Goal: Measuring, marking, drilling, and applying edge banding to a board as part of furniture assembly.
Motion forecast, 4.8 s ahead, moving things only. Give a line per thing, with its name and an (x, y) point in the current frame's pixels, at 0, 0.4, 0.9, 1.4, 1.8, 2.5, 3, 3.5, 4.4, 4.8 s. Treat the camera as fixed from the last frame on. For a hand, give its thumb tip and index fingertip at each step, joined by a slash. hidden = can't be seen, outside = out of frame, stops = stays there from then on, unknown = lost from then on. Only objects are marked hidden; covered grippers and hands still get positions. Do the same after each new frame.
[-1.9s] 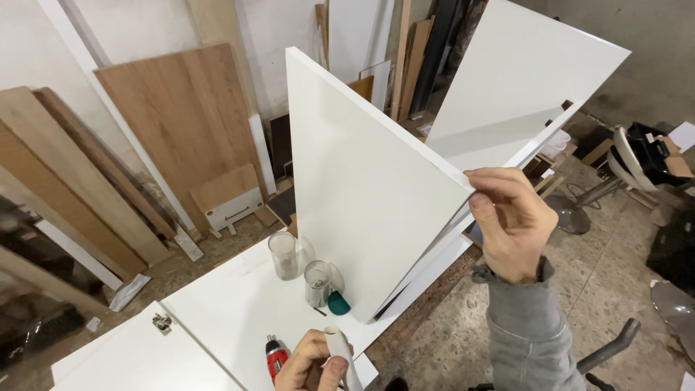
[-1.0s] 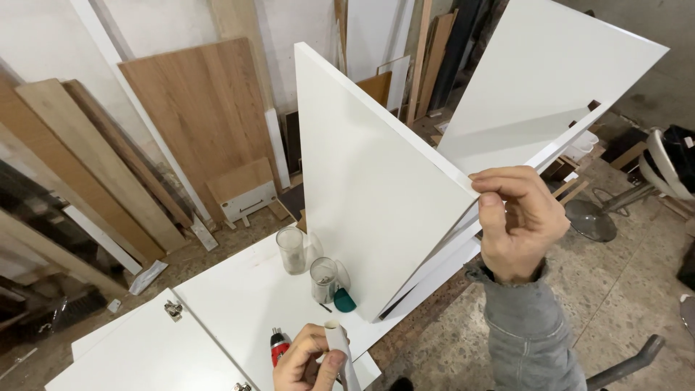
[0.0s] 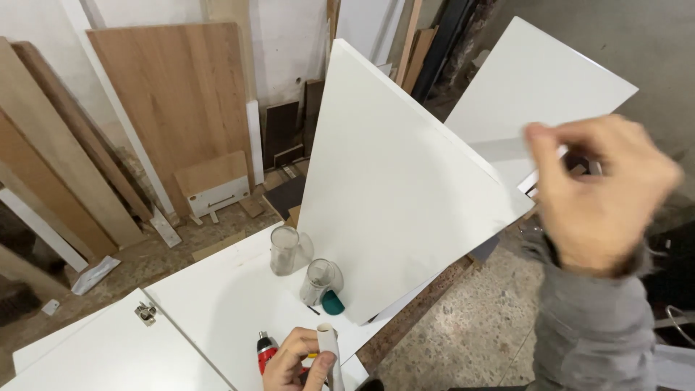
folded strip of sandpaper: (329, 346) (331, 347) (387, 335) (372, 337) (375, 346) (372, 366) (369, 351) (372, 316) (390, 317) (402, 317)
left hand: (330, 350)/(329, 346) (333, 346)/(330, 343) (377, 342)/(378, 340) (365, 343)/(368, 344) (369, 346)/(373, 349) (369, 339)/(366, 335) (367, 331)/(362, 315) (373, 332)/(365, 315) (382, 333)/(381, 339) (389, 332)/(392, 329)
right hand: (528, 141)/(546, 149) (550, 270)/(555, 251) (389, 346)/(393, 330) (380, 345)/(382, 315) (386, 345)/(379, 328) (381, 339)/(373, 324) (376, 339)/(363, 331) (373, 337)/(377, 330) (394, 331)/(397, 309) (399, 338)/(395, 311)

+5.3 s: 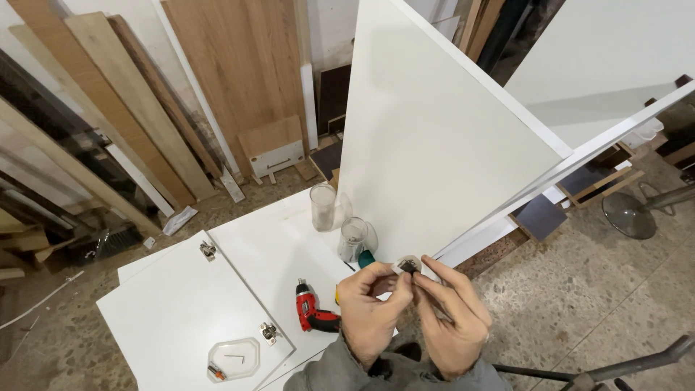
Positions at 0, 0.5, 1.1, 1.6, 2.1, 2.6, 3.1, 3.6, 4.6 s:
folded strip of sandpaper: (409, 268) (422, 267) (465, 271) (495, 278) (509, 281) (514, 279) (581, 215) (579, 154) (586, 154)
left hand: (408, 278)/(407, 272) (421, 277)/(415, 274) (457, 278)/(451, 279) (494, 280)/(487, 283) (506, 284)/(497, 287) (513, 280)/(511, 271) (517, 188)/(535, 156) (525, 164)/(543, 116) (528, 159)/(539, 114)
right hand: (419, 288)/(419, 271) (428, 291)/(436, 270) (460, 283)/(470, 279) (488, 285)/(499, 288) (501, 289)/(514, 287) (511, 285)/(522, 286) (561, 226)/(574, 222) (551, 164)/(571, 156) (565, 170)/(575, 162)

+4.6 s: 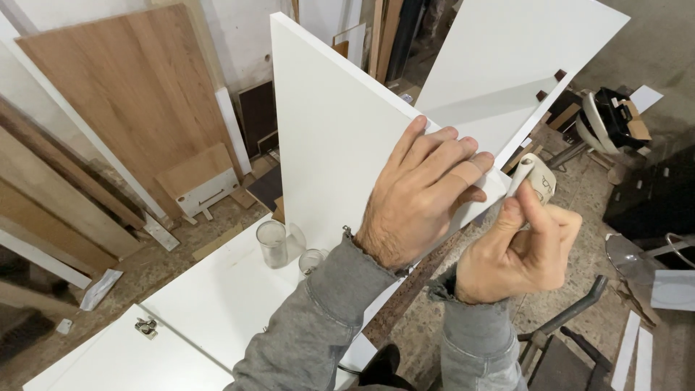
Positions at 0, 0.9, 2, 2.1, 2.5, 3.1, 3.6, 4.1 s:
folded strip of sandpaper: (532, 179) (532, 185) (534, 182) (519, 194) (512, 195) (541, 174) (523, 168) (515, 183)
left hand: (486, 194)/(488, 153) (486, 194)/(487, 155) (486, 197)/(498, 157) stops
right hand: (516, 195)/(524, 188) (510, 200)/(519, 192) (517, 194)/(528, 190) (508, 204)/(523, 199) (503, 206)/(518, 202) (516, 191)/(530, 189) (509, 189)/(525, 188) (499, 193)/(514, 194)

